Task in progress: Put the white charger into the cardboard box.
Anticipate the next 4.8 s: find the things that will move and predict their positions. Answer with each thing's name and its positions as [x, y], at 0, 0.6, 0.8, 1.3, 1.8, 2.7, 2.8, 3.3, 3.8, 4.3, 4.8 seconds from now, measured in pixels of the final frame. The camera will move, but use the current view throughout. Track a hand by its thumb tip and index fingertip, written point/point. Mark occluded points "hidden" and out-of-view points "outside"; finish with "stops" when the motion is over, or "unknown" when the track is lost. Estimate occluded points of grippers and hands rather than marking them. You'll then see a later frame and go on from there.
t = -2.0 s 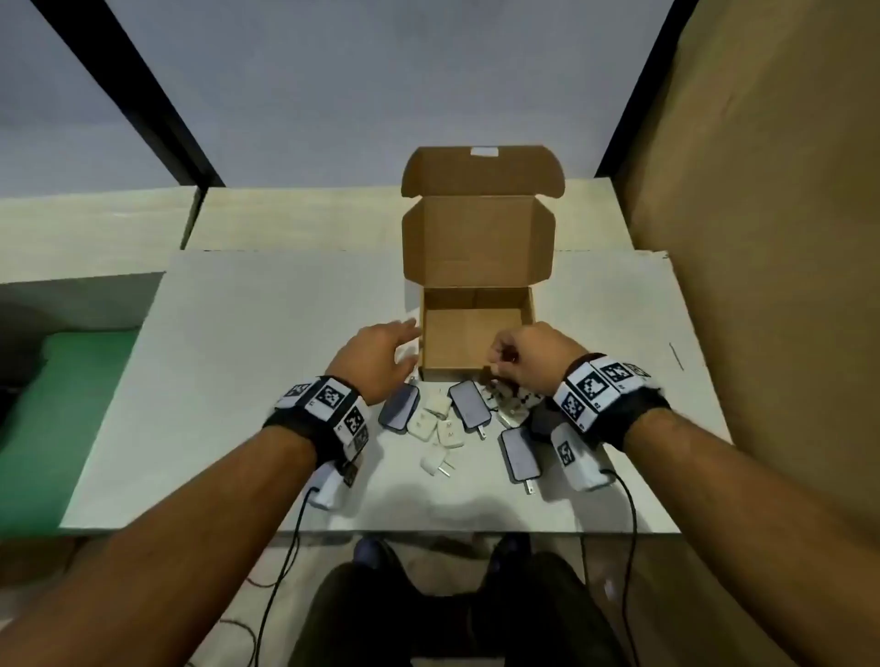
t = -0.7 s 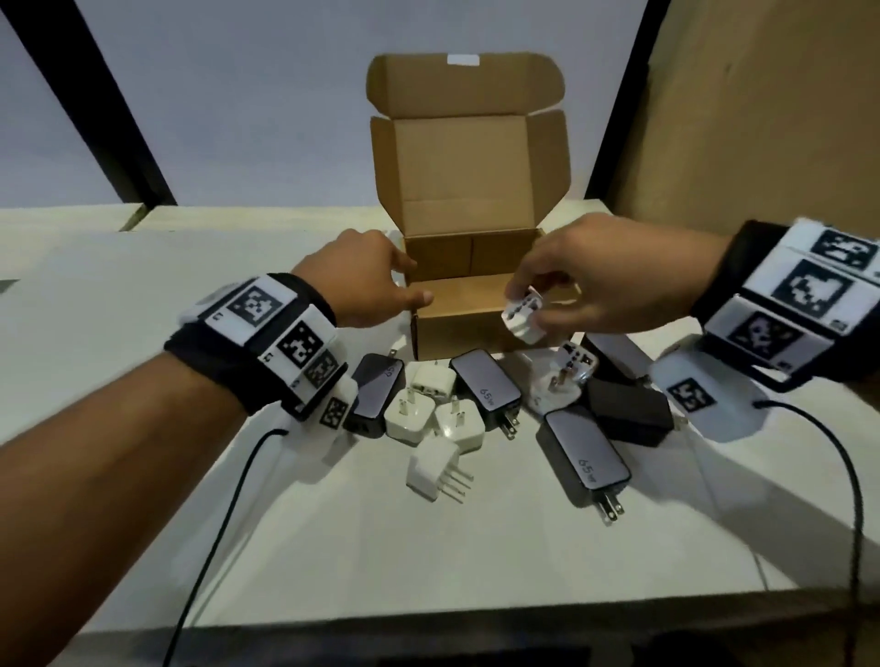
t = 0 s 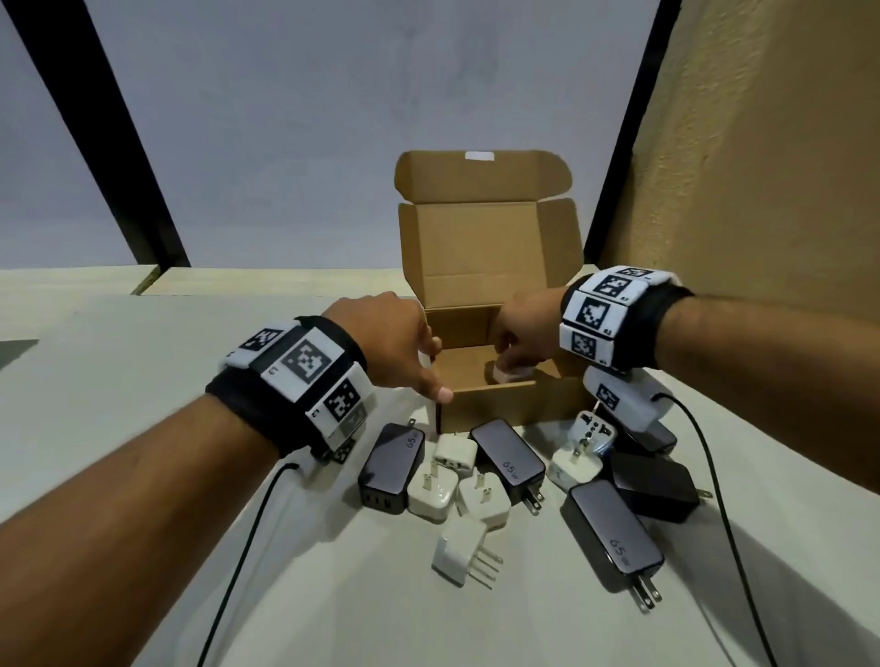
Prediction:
white plug adapter: [510, 371] [482, 370] [463, 367] [448, 351] stops
white plug adapter: [573, 468] [573, 468] [573, 468] [573, 468] [573, 468] [523, 350] [508, 341] [502, 367] [484, 351] [476, 351] [476, 351]
left hand: [461, 395]/[439, 349] [455, 383]/[437, 337] [455, 382]/[435, 339] [457, 383]/[436, 342] [455, 384]/[435, 340] [450, 379]/[434, 336] [451, 380]/[435, 338] [462, 378]/[437, 340] [458, 384]/[438, 336] stops
right hand: [493, 362]/[511, 358] [539, 358]/[493, 362] [515, 350]/[472, 342] [483, 355]/[449, 355] [518, 382]/[508, 379] [517, 330]/[512, 322] [499, 324]/[499, 317] [500, 330]/[490, 329] [507, 374]/[487, 356] [512, 356]/[495, 335] [626, 430]/[556, 417]

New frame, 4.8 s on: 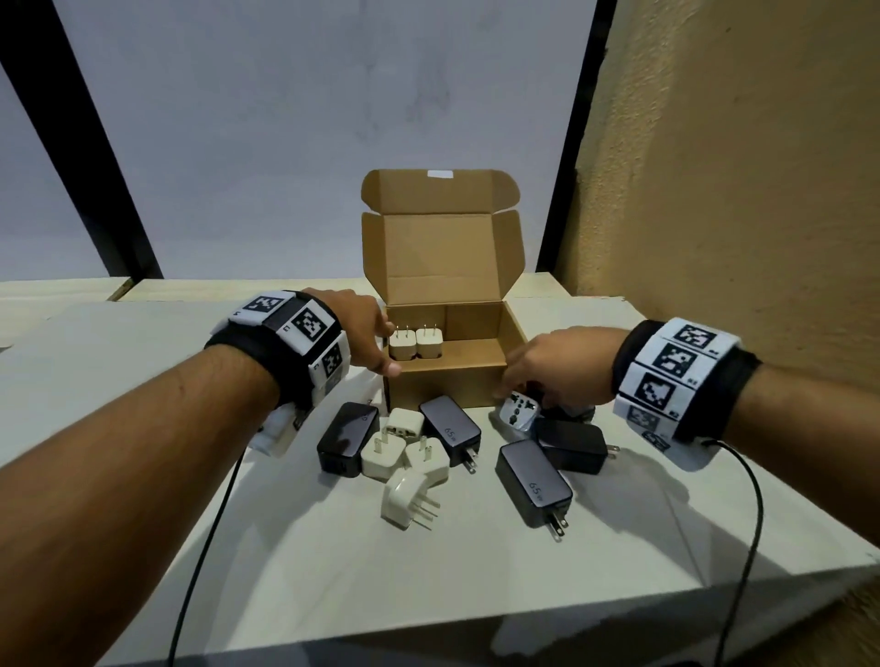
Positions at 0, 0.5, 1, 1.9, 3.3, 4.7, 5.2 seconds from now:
white plug adapter: [518, 413] [494, 335] [457, 331] [456, 346] stops
white plug adapter: [426, 461] [426, 461] [426, 461] [426, 461] [426, 461] [442, 473] [486, 324]
right hand: [550, 401]/[494, 394] [505, 357]/[495, 322] [446, 337]/[467, 339] [472, 357]/[453, 353] [486, 339]/[468, 340] [432, 465]/[422, 462] [483, 308]/[487, 310]

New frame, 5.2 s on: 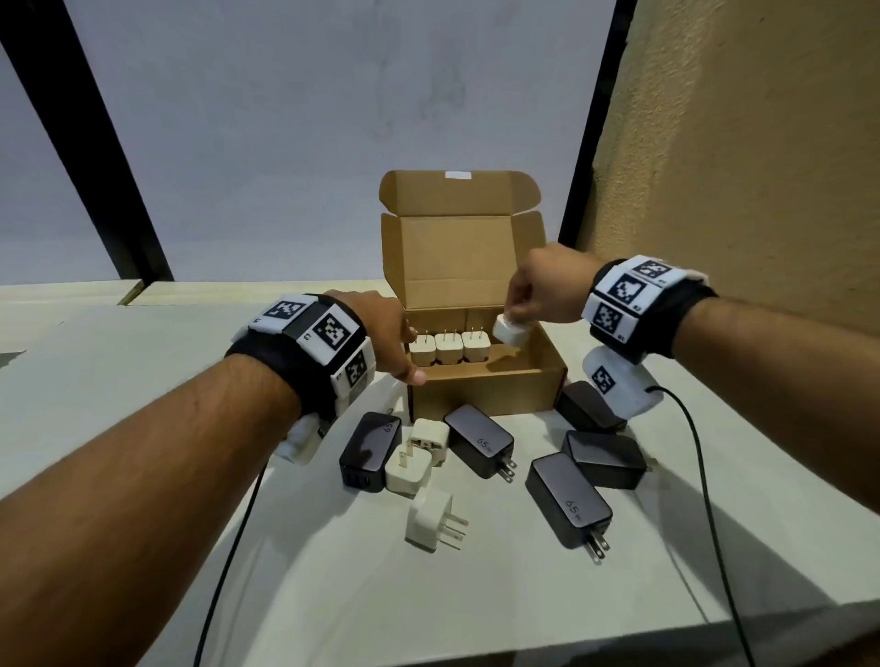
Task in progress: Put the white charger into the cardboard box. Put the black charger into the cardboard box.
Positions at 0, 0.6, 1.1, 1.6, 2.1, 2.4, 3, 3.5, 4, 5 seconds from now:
white plug adapter: [510, 329] [510, 354] [504, 347] [504, 344] [511, 350] stops
black 65W charger: [569, 498] [569, 498] [569, 498] [569, 498] [564, 501] [561, 490] [503, 328] [451, 364] [427, 361] [426, 363]
left hand: [428, 377]/[409, 336] [429, 379]/[407, 339] [428, 377]/[410, 335] [427, 377]/[410, 336] [426, 375]/[410, 332] [426, 374]/[409, 331] [425, 378]/[406, 336] [425, 377]/[407, 335] [427, 376]/[409, 333] [421, 375]/[391, 342]
right hand: [508, 312]/[511, 314] [507, 333]/[510, 327] [518, 357]/[507, 344] [517, 339]/[501, 321] [525, 506]/[531, 462] [541, 490]/[524, 458] [490, 313]/[513, 312] [451, 365]/[476, 363] [429, 370]/[426, 350] [576, 456]/[553, 419]

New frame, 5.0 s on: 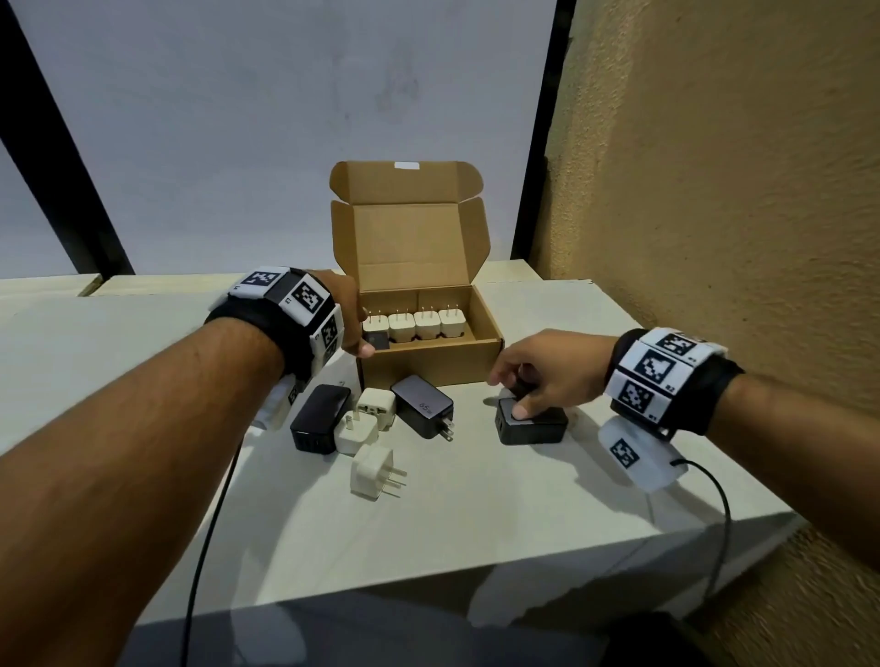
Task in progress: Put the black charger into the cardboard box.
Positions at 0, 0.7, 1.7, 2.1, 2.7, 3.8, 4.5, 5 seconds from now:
black 65W charger: [531, 421] [441, 299] [420, 336] [399, 338] stops
black 65W charger: [501, 366] [501, 366] [501, 366] [501, 366] [501, 366] [447, 304] [434, 338] [422, 336]
right hand: [508, 414]/[492, 385] [449, 293]/[457, 283] [431, 335]/[433, 328] [398, 342]/[410, 331] [480, 318]/[476, 309] [440, 304]/[462, 298] [436, 322]/[451, 327] [421, 331]/[453, 333]

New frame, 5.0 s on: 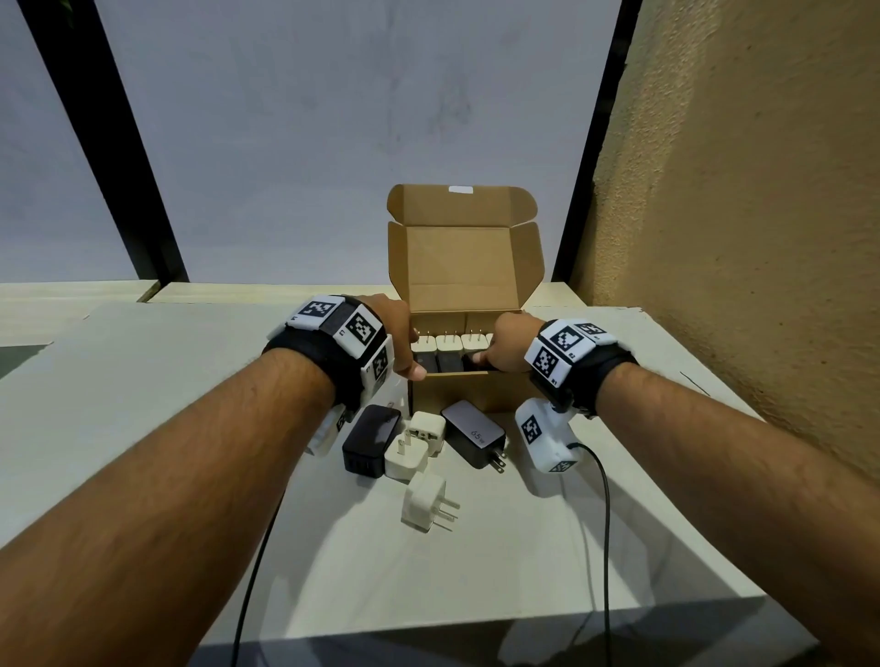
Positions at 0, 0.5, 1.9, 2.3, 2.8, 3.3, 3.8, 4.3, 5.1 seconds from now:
black 65W charger: [473, 432] [473, 432] [510, 344] [503, 351] [497, 353] stops
left hand: [424, 371]/[408, 336] [425, 371]/[410, 335] [421, 370]/[400, 338] [420, 372]/[390, 348] [422, 373]/[395, 346] [421, 372]/[397, 349] [426, 368]/[399, 338] [405, 366]/[400, 350] [412, 355]/[411, 335]
right hand: [471, 355]/[503, 358] [477, 358]/[502, 361] [507, 323]/[515, 312] [501, 345]/[493, 330] [498, 349]/[492, 324] [498, 354]/[495, 347] [497, 356]/[491, 349] [414, 405]/[411, 400] [360, 463]/[363, 412]

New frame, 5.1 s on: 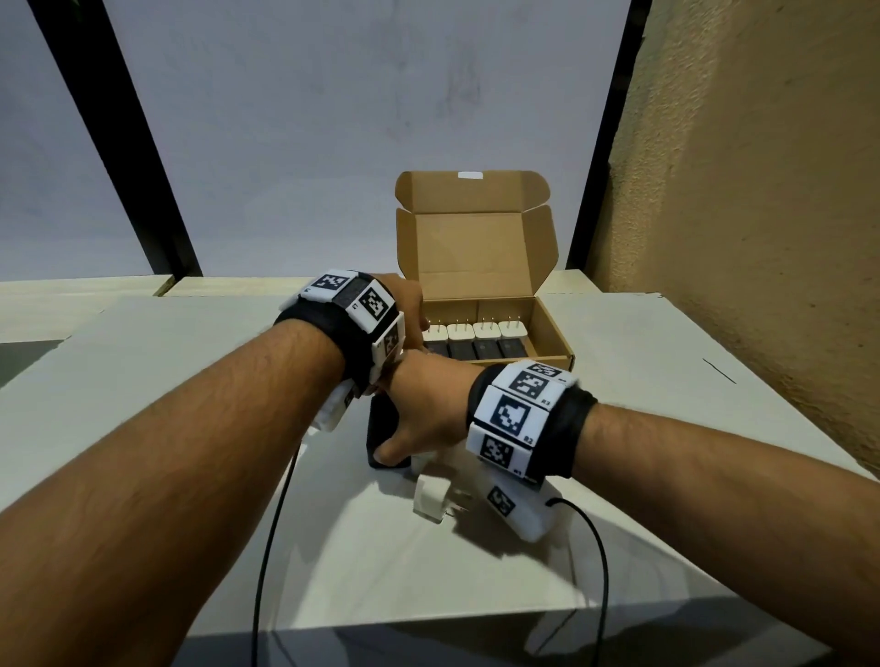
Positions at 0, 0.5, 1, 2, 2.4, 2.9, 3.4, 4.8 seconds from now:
black 65W charger: [385, 432] [433, 393] [529, 330] [537, 313] [535, 334] [536, 346] [535, 339] hidden
left hand: [423, 343]/[422, 323] [413, 347]/[401, 340] [437, 362]/[417, 328] [436, 362]/[417, 326] [436, 361]/[415, 327] [435, 364]/[423, 310] [434, 361]/[422, 319] [438, 361]/[423, 319]
right hand: [371, 453]/[373, 402] [425, 409]/[405, 343] [535, 354]/[522, 297] [516, 307]/[529, 281] [512, 317]/[514, 291] [513, 331]/[523, 322] [529, 341]/[521, 329] [482, 358]/[460, 345]

